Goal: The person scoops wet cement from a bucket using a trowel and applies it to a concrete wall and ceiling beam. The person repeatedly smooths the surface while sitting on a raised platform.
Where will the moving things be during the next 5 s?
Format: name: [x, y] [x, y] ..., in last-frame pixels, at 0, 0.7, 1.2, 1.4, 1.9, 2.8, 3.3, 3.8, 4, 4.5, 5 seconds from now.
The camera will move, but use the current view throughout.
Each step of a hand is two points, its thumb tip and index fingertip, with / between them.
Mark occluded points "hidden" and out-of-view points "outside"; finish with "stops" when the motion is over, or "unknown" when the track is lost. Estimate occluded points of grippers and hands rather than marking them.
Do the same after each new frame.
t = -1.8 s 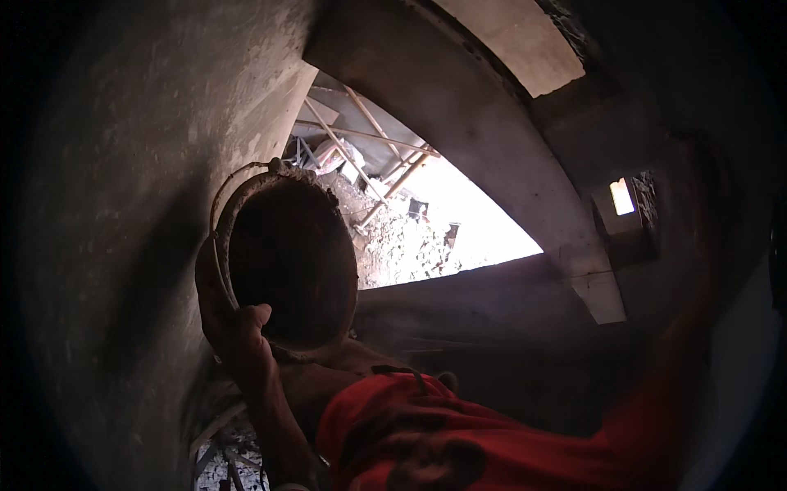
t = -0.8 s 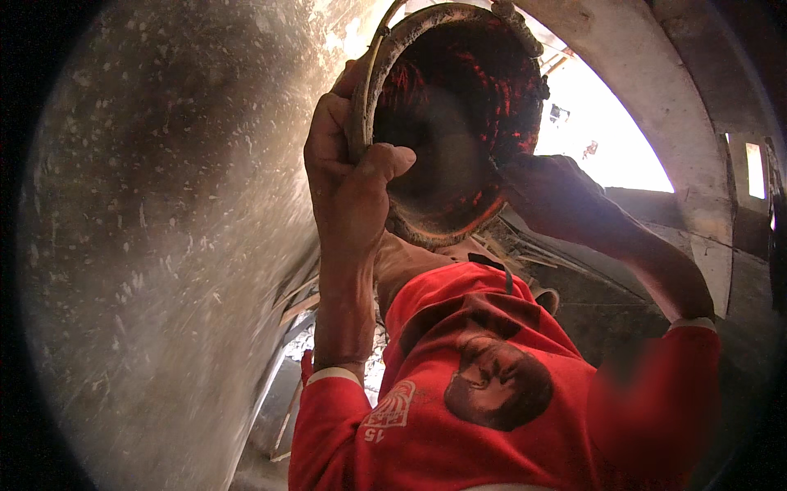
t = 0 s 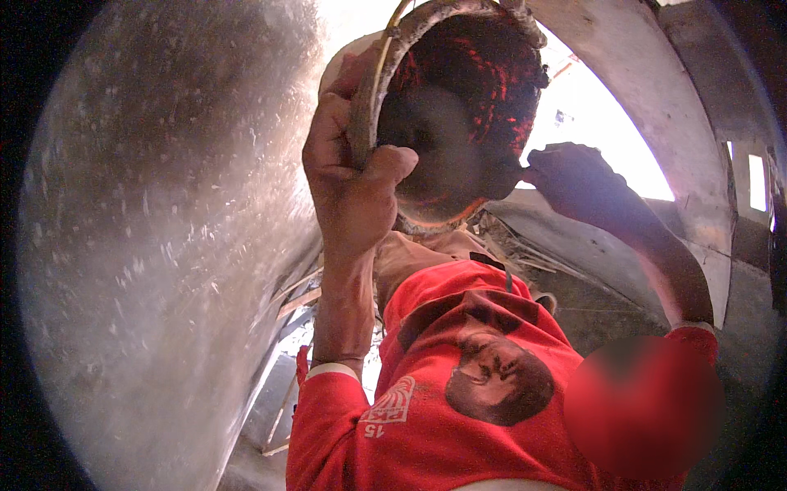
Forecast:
cement-coated bucket: [449, 110] [432, 111] [400, 104] [399, 123] [385, 141] [411, 110] [411, 136] [391, 137] [386, 139] [398, 109] [436, 131]
metal trowel: [473, 172] [449, 177] [546, 121] [659, 59] [622, 79] [651, 62] hidden [723, 66] [734, 99] [526, 165] [460, 187]
left hand: [403, 155]/[387, 119] [388, 146]/[370, 88] [350, 163]/[315, 97] [352, 178]/[317, 106] [345, 195]/[320, 117] [355, 162]/[335, 72] [356, 182]/[345, 111] [338, 183]/[331, 111] [334, 185]/[325, 106] [356, 140]/[356, 81] [386, 150]/[398, 88]
right hand: [541, 178]/[537, 173] [509, 183]/[514, 173] [608, 166]/[621, 157] [710, 132]/[722, 125] [712, 177]/[712, 170] [681, 168]/[678, 176] [697, 74]/[687, 71] unknown

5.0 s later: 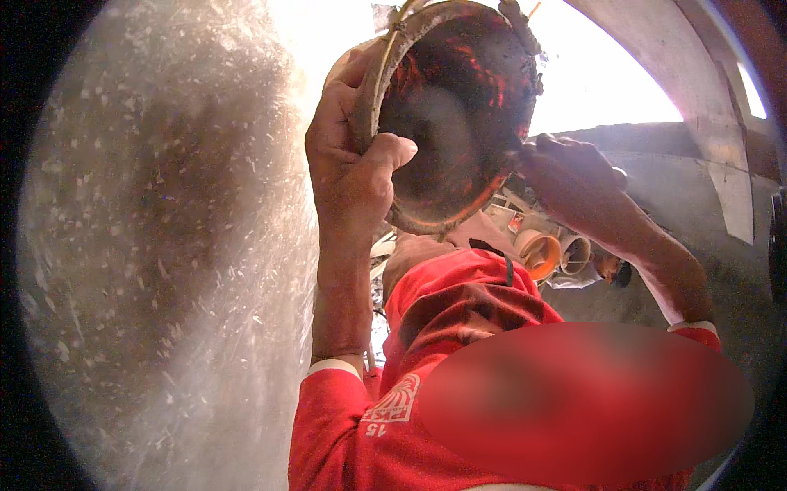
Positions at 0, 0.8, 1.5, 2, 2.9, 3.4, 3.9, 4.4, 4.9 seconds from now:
cement-coated bucket: [449, 113] [461, 113] [505, 135] [472, 127] [479, 122] [456, 126] [424, 120] [412, 142] [387, 142]
metal trowel: [480, 157] [463, 143] [482, 173] [479, 153] [491, 153] [456, 159] [580, 44] hidden [628, 29]
left hand: [403, 147]/[393, 79] [407, 129]/[367, 62] [452, 163]/[448, 119] [414, 166]/[394, 125] [431, 164]/[414, 139] [408, 190]/[374, 163] [395, 190]/[351, 142] [393, 196]/[357, 138] [374, 195]/[336, 140]
right hand: [532, 170]/[531, 155] [489, 198]/[493, 184] [522, 192]/[516, 185] [533, 183]/[537, 169] [532, 161]/[532, 148] [520, 151]/[514, 142] [651, 96]/[659, 90] unknown

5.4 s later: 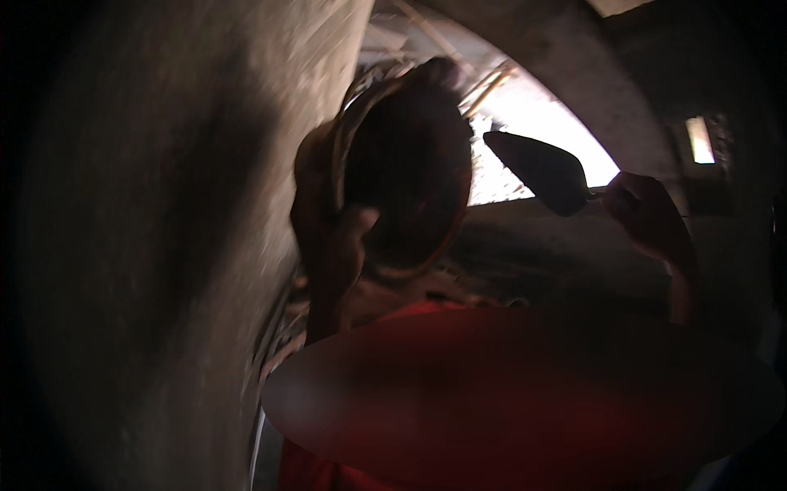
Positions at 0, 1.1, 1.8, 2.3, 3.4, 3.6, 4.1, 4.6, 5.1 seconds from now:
cement-coated bucket: [398, 172] [442, 155] [431, 163] [421, 162] [354, 200] [355, 201] [350, 203] [357, 187] [397, 175]
metal trowel: [547, 172] [408, 187] [469, 167] [422, 204] [595, 3] outside outside [488, 88] [446, 173]
left hand: [369, 224]/[333, 144] [376, 214]/[347, 165] [379, 212]/[355, 163] [372, 195]/[350, 150] [333, 246]/[296, 204] [337, 250]/[301, 213] [337, 245]/[304, 216] [345, 226]/[309, 186] [370, 225]/[338, 162]
right hand: [612, 205]/[616, 201] [474, 206]/[469, 190] [513, 184]/[508, 169] [471, 218]/[466, 203] [662, 57]/[663, 49] [651, 38]/[652, 35] [607, 9]/[616, 11] [643, 61]/[647, 52] [490, 178]/[482, 169]

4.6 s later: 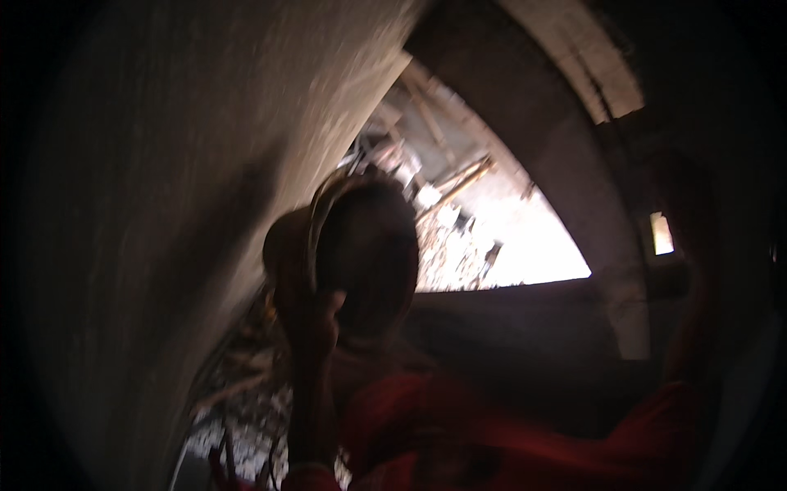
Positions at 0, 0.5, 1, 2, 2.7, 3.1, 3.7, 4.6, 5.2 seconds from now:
cement-coated bucket: [357, 255] [414, 253] [411, 245] [351, 268] [360, 256] [351, 248] [359, 240] [382, 241] [350, 241]
metal trowel: [505, 183] [444, 258] [391, 286] [546, 61] [459, 190] [422, 242] [360, 288] [404, 258] [384, 260]
left hand: [336, 294]/[306, 241] [377, 299]/[358, 226] [372, 297]/[339, 233] [329, 329]/[279, 251] [333, 303]/[301, 257] [321, 295]/[293, 208] [323, 279]/[304, 238] [342, 280]/[329, 243] [306, 289]/[267, 223]
right hand: [650, 173]/[653, 163] [485, 269]/[479, 260] [449, 294]/[446, 283] [626, 107]/[628, 99] [625, 151]/[627, 149] [470, 262]/[470, 249] [426, 292]/[421, 276] [448, 267]/[446, 254] [440, 283]/[447, 274]

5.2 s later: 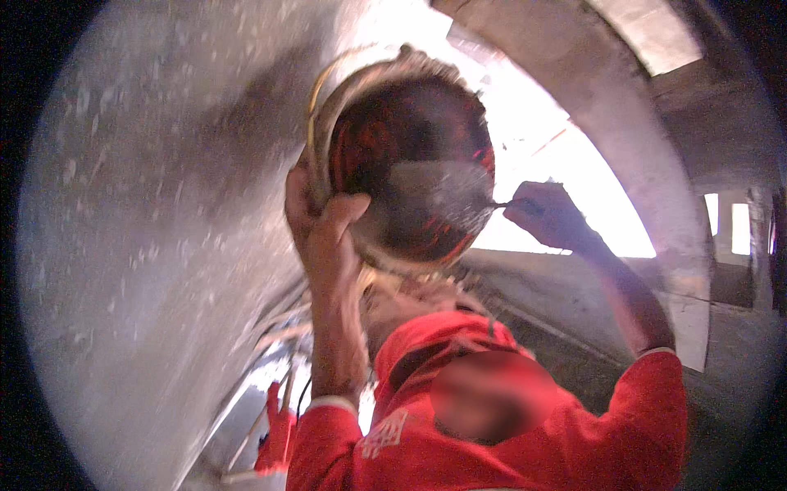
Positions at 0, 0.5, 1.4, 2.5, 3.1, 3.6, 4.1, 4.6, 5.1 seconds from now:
cement-coated bucket: [406, 164] [391, 200] [389, 200] [396, 186] [408, 187] [402, 187] [372, 200] [371, 210] [382, 205]
metal trowel: [450, 193] [573, 14] [610, 3] [434, 202] [477, 190] [414, 224] [534, 139] [582, 97] [528, 170]
left hand: [361, 206]/[329, 151] [363, 246]/[327, 184] [371, 227]/[343, 173] [358, 227]/[341, 174] [376, 217]/[366, 173] [362, 223]/[339, 163] [338, 249]/[308, 190] [342, 255]/[314, 198] [352, 247]/[324, 189]
right hand: [504, 218]/[512, 212] [641, 85]/[645, 76] [685, 73]/[690, 65] [484, 229]/[483, 215] [515, 207]/[520, 200] [472, 238]/[471, 233] [595, 183]/[602, 176] [660, 165]/[663, 155] [715, 112]/[724, 111]

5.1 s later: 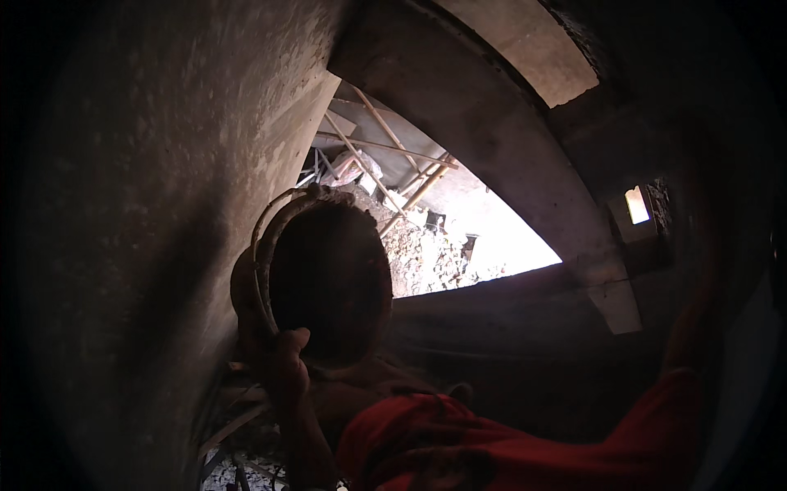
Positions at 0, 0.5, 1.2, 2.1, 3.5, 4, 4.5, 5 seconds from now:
cement-coated bucket: [323, 282] [384, 264] [427, 262] [405, 250] [437, 240] [420, 235] [419, 234] [413, 234]
metal trowel: [474, 210] [429, 273] [406, 270] [377, 289] [410, 274] [417, 277] [405, 265] [424, 253]
left hand: [301, 342]/[247, 273] [353, 322]/[310, 232] [379, 317]/[353, 222] [356, 297]/[326, 238] [380, 280]/[363, 205] [357, 266]/[348, 231] [360, 256]/[356, 215] [359, 262]/[350, 214]
right hand: [664, 126]/[665, 121] [480, 288]/[481, 279] [440, 314]/[425, 300] [405, 310]/[383, 277] [438, 294]/[431, 279] [457, 287]/[455, 282] [440, 306]/[441, 291] [462, 288]/[464, 278]

